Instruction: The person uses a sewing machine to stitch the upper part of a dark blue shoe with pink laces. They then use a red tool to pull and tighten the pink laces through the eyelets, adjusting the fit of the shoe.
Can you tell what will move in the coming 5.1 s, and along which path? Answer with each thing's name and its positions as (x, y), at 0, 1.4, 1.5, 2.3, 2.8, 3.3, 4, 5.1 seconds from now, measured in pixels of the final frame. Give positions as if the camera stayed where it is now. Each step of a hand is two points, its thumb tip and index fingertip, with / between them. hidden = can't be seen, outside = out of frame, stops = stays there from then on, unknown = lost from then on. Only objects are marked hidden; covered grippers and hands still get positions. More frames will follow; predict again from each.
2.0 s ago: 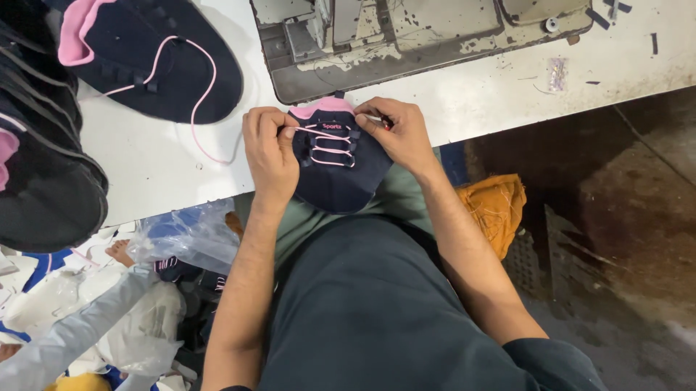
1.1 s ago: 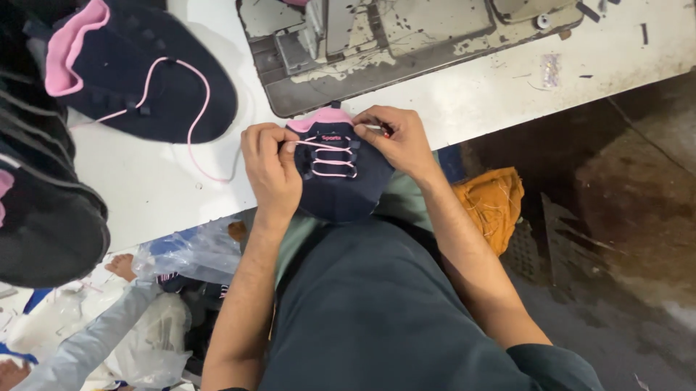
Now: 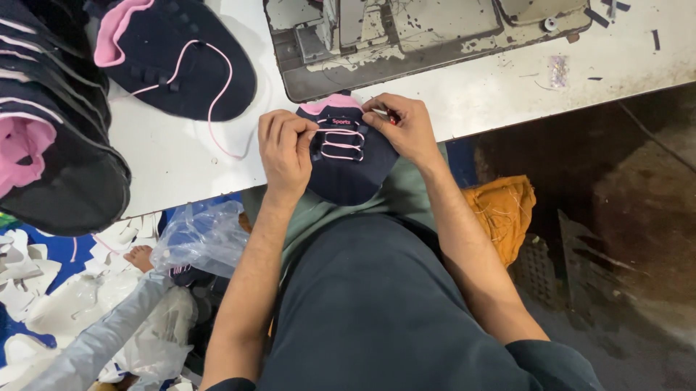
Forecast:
dark blue shoe upper with pink collar: (346, 152) (335, 144) (336, 146) (314, 135) (319, 144) (312, 156) (319, 182) (308, 181)
red thread snips: (389, 115) (385, 134) (387, 135) (376, 150) (384, 151) (382, 166) (391, 183) (352, 181)
pink shoelace: (341, 141) (330, 143) (331, 143) (321, 136) (336, 148) (340, 166) (343, 187) (339, 195)
left hand: (316, 126)/(309, 126) (319, 135)/(319, 116) (321, 136)/(320, 123) (329, 136)/(320, 134) (331, 144)/(329, 128) (334, 161)/(333, 148) (338, 176)/(334, 173) (339, 177)/(334, 174)
right hand: (365, 117)/(367, 110) (361, 132)/(364, 127) (363, 132)/(365, 130) (352, 143)/(352, 136) (363, 149)/(359, 147) (360, 161)/(355, 160) (369, 182)/(364, 183) (355, 183)/(374, 176)

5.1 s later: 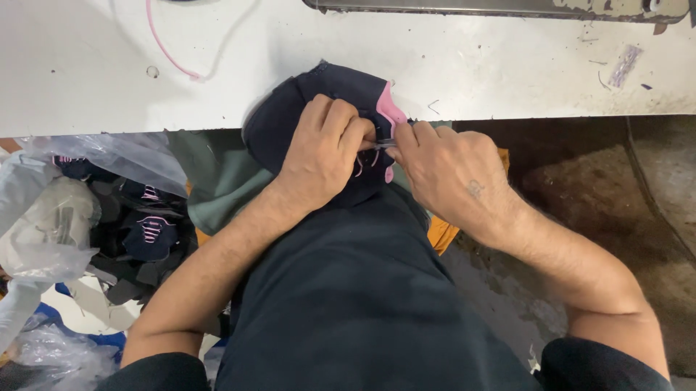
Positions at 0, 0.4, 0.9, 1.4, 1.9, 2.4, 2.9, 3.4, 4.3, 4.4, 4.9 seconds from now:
dark blue shoe upper with pink collar: (324, 128) (321, 128) (322, 125) (329, 123) (329, 123) (341, 134) (352, 127) (382, 110) (403, 107) stops
red thread snips: (386, 144) (378, 146) (381, 141) (384, 137) (381, 136) (423, 132) (422, 137) (452, 87) (462, 87) (461, 84) (462, 80)
pink shoelace: (364, 159) (361, 160) (370, 150) (362, 156) (363, 156) (351, 146) (369, 148) (391, 103) (417, 118) (421, 116) (415, 109)
left hand: (368, 133)/(363, 128) (367, 131)/(359, 130) (365, 125)/(361, 125) (364, 124)/(361, 124) (364, 125)/(363, 124) (339, 105)/(335, 109) (366, 104)/(362, 98) (360, 106)/(357, 73) (384, 96)/(405, 80) (401, 93)/(421, 81) (397, 84)/(401, 73)
right hand: (390, 150)/(417, 145) (389, 146)/(418, 148) (386, 149)/(409, 140) (388, 144)/(413, 134) (380, 145)/(409, 136) (389, 150)/(415, 129) (399, 135)/(406, 113) (424, 85)/(429, 60) (448, 88)/(429, 50) (442, 85)/(427, 49) (432, 73)/(426, 42)

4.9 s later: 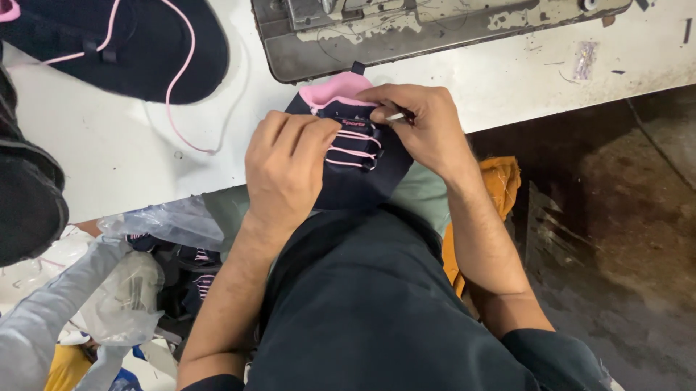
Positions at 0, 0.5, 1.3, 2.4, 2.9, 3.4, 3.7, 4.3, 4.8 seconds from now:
dark blue shoe upper with pink collar: (350, 143) (348, 143) (345, 145) (342, 148) (340, 147) (340, 147) (341, 147) (336, 146) (336, 141)
left hand: (334, 133)/(332, 124) (326, 147)/(328, 129) (315, 132)/(322, 120) (306, 132)/(311, 120) (297, 137)/(313, 115) (309, 140)/(315, 119) (304, 139)/(308, 119) (314, 151)/(312, 137) (332, 168)/(330, 161)
right hand: (375, 115)/(361, 94) (376, 113)/(360, 92) (370, 116)/(356, 93) (367, 114)/(355, 96) (365, 115)/(353, 96) (362, 116)/(353, 97) (362, 115)/(353, 95) (361, 114)/(354, 96) (360, 109)/(358, 90)

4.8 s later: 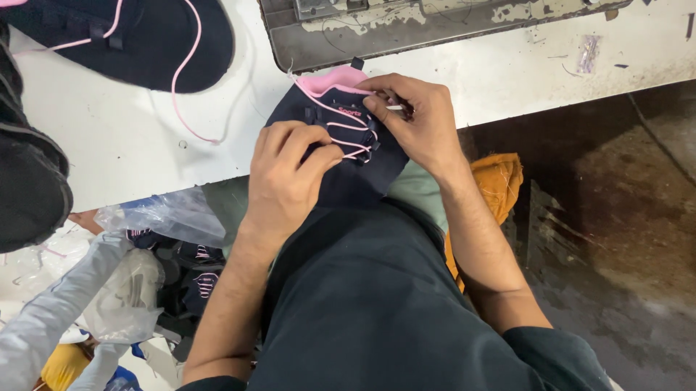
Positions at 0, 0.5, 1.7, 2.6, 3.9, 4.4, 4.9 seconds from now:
dark blue shoe upper with pink collar: (341, 134) (345, 133) (344, 134) (343, 130) (348, 105) stops
red thread snips: (400, 108) (408, 107) (410, 105) (407, 105) (427, 92) stops
pink shoelace: (348, 136) (352, 141) (308, 145) (313, 135) (352, 141) (366, 138) (366, 140)
left hand: (338, 160)/(335, 153) (346, 170)/(337, 160) (202, 183)/(222, 190) (331, 165)/(324, 154) (329, 191)/(325, 173) (354, 154)/(344, 152) (353, 159)/(342, 158)
right hand: (366, 102)/(364, 83) (372, 102)/(372, 84) (377, 95)/(377, 81) (374, 97)/(375, 80) (396, 75)/(403, 64) (397, 80)/(403, 70) (397, 78)/(404, 72)

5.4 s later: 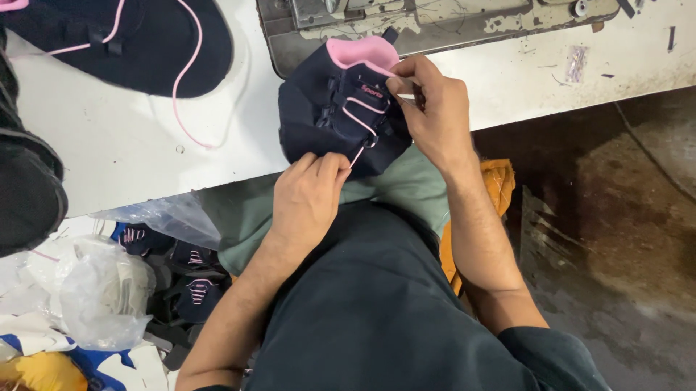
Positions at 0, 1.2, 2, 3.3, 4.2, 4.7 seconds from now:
dark blue shoe upper with pink collar: (345, 110) (344, 107) (346, 109) (346, 102) (347, 93) (343, 90)
red thread snips: (414, 96) (416, 95) (404, 104) (405, 105) (412, 101) (403, 112)
pink shoelace: (362, 146) (358, 140) (355, 123) (359, 111) (377, 106) (369, 117)
left hand: (348, 173)/(341, 172) (343, 168)/(338, 144) (368, 146)/(358, 140) (362, 147)/(358, 128) (370, 141)/(364, 122) (351, 143)/(346, 133)
right hand: (391, 82)/(399, 74) (391, 80)/(396, 74) (379, 82)/(389, 72) (374, 109)/(394, 70) (380, 105)/(394, 59) (374, 112)/(394, 73)

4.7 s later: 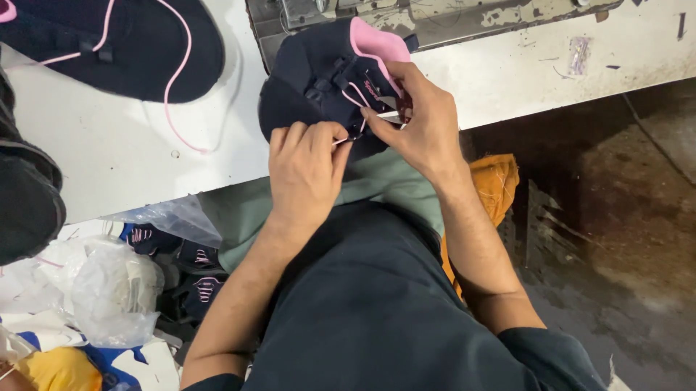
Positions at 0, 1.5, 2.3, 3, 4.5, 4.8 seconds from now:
red thread snips: (396, 113) (419, 78) (415, 83) (419, 77) (416, 89) (414, 89)
pink shoelace: (360, 119) (375, 163) (370, 122) (369, 147) stops
left hand: (343, 146)/(337, 136) (377, 276)/(362, 264) (353, 152)/(362, 134) (368, 175)/(359, 172) (360, 198)/(362, 194) (368, 202)/(366, 200)
right hand: (366, 114)/(385, 73) (381, 72)/(402, 51) (382, 77)/(394, 60) (392, 68)/(390, 73) (387, 76)/(401, 72) (386, 78)/(401, 72)

